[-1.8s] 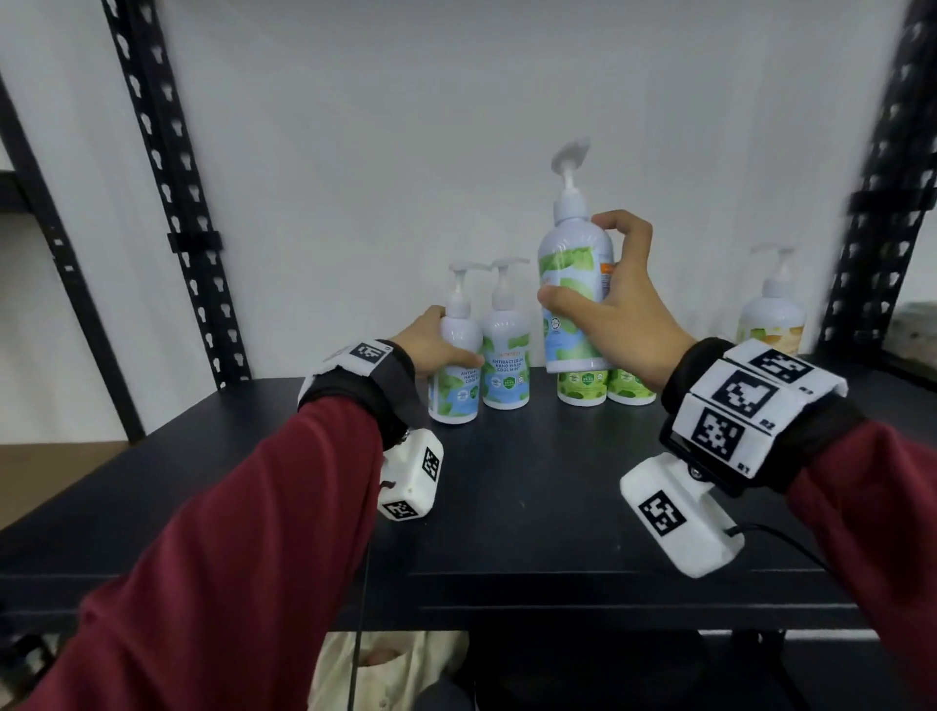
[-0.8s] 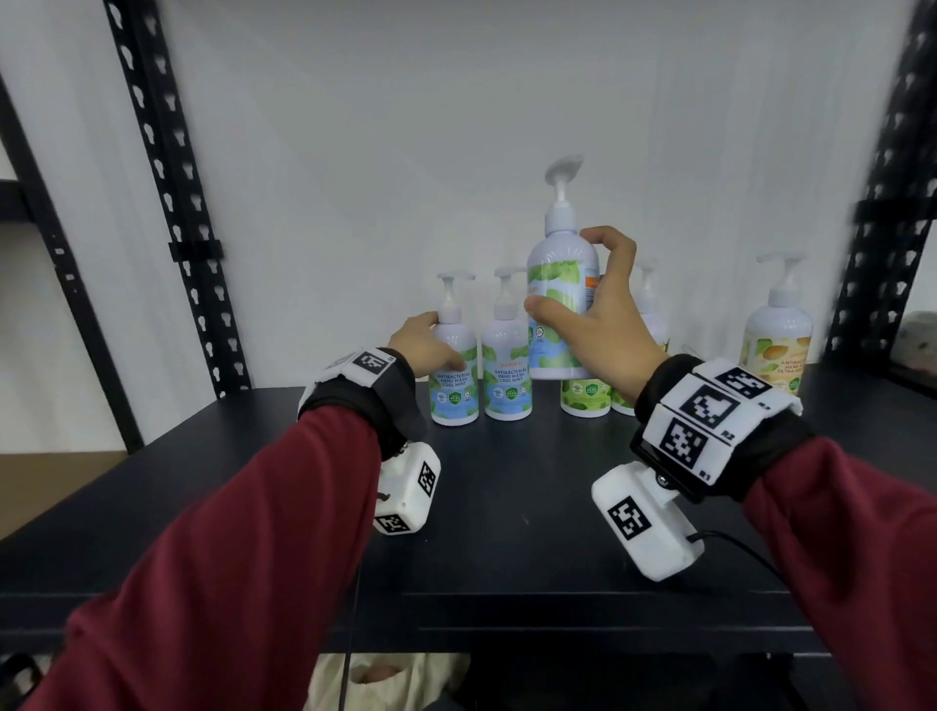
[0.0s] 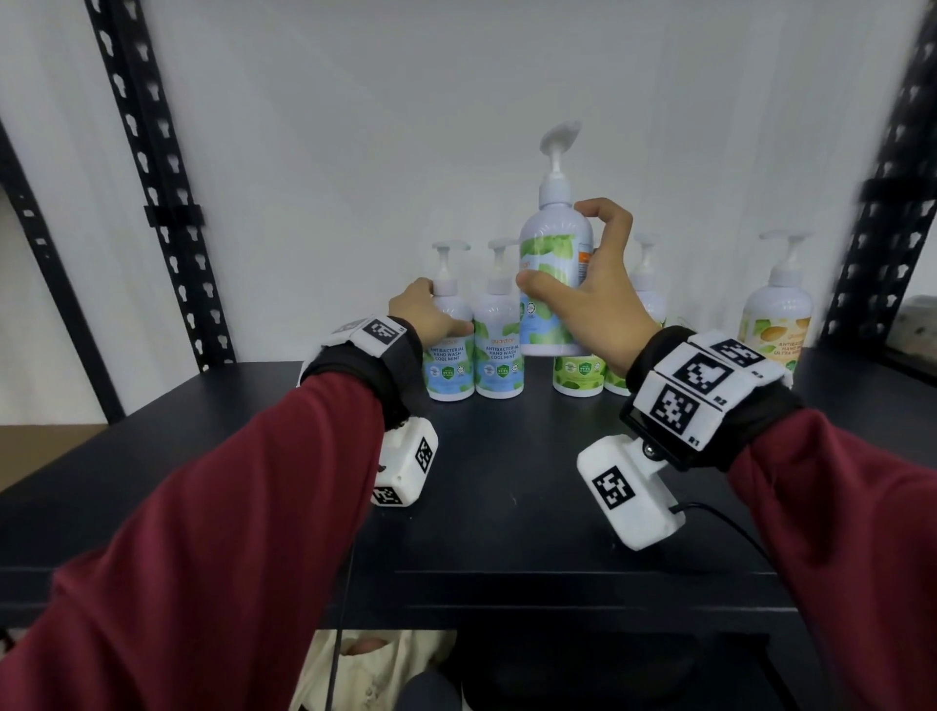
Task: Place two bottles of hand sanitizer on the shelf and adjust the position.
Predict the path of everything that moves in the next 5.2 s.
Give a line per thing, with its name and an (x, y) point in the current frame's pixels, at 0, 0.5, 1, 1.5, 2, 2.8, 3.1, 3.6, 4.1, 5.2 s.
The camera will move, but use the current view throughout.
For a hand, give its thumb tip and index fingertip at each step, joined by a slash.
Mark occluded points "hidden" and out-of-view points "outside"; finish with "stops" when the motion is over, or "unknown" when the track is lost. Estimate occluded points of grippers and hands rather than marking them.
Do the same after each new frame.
left hand: (472, 324)/(443, 294) (468, 336)/(446, 316) unknown

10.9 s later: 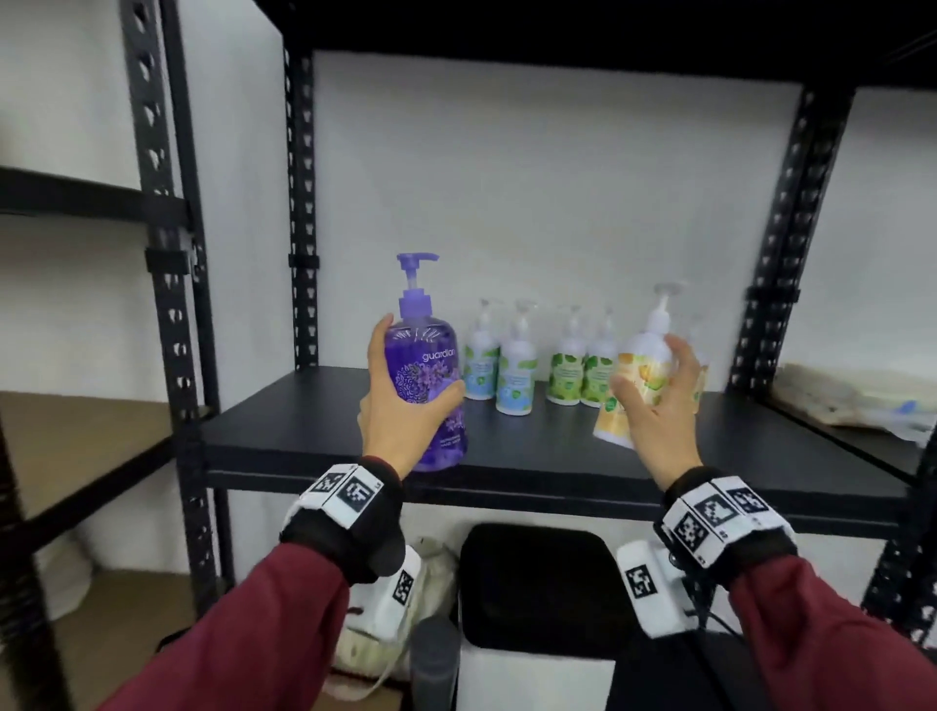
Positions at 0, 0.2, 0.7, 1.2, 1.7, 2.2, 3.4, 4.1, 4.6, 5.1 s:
purple pump bottle: (426, 384) (398, 352) (416, 299) (439, 341) (437, 355) stops
white pump bottle with orange label: (635, 387) (592, 370) (564, 328) (584, 326) (580, 327) (575, 330) (574, 330) (575, 329) (596, 331) hidden
left hand: (466, 385)/(391, 314) (434, 347)/(364, 288) (443, 297)/(402, 249) (468, 337)/(438, 300) (464, 348)/(434, 316) (462, 344)/(432, 329) (458, 343)/(427, 321) (456, 342)/(423, 317) (443, 333)/(418, 325) unknown
right hand: (617, 379)/(660, 334) (572, 360)/(609, 318) (548, 321)/(577, 287) (568, 319)/(595, 291) (562, 323)/(589, 291) (559, 326)/(585, 294) (558, 322)/(584, 291) (561, 323)/(587, 292) (577, 326)/(607, 293) unknown

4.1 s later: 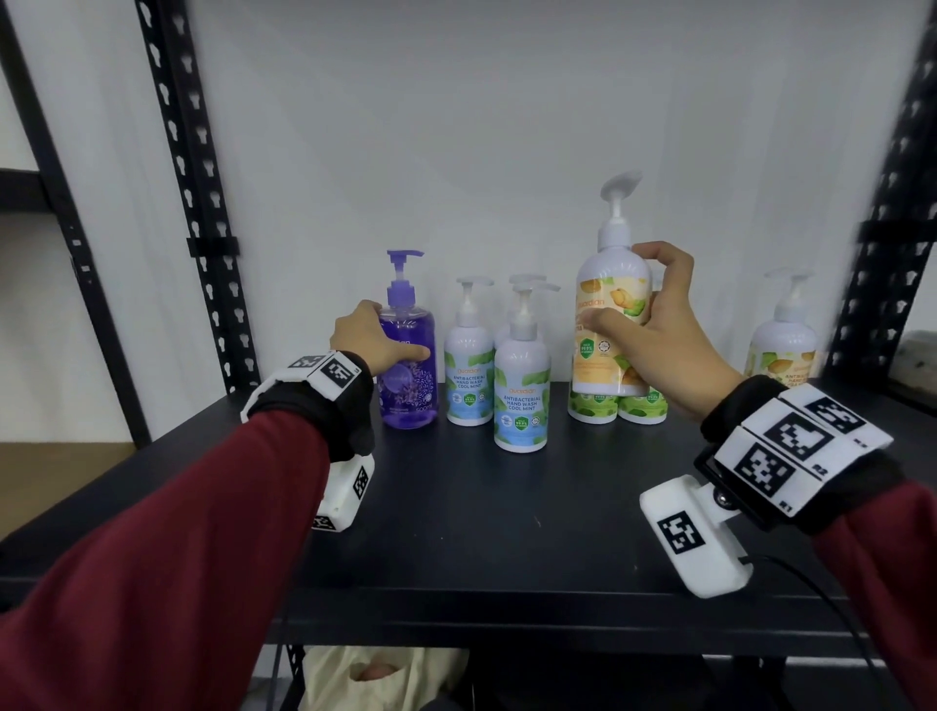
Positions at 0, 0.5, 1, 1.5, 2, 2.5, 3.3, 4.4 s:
white pump bottle with orange label: (611, 320) (651, 320) hidden hidden hidden hidden hidden hidden
left hand: (428, 347)/(381, 312) (404, 338)/(369, 327) unknown
right hand: (587, 313)/(630, 255) (616, 316)/(668, 254) unknown

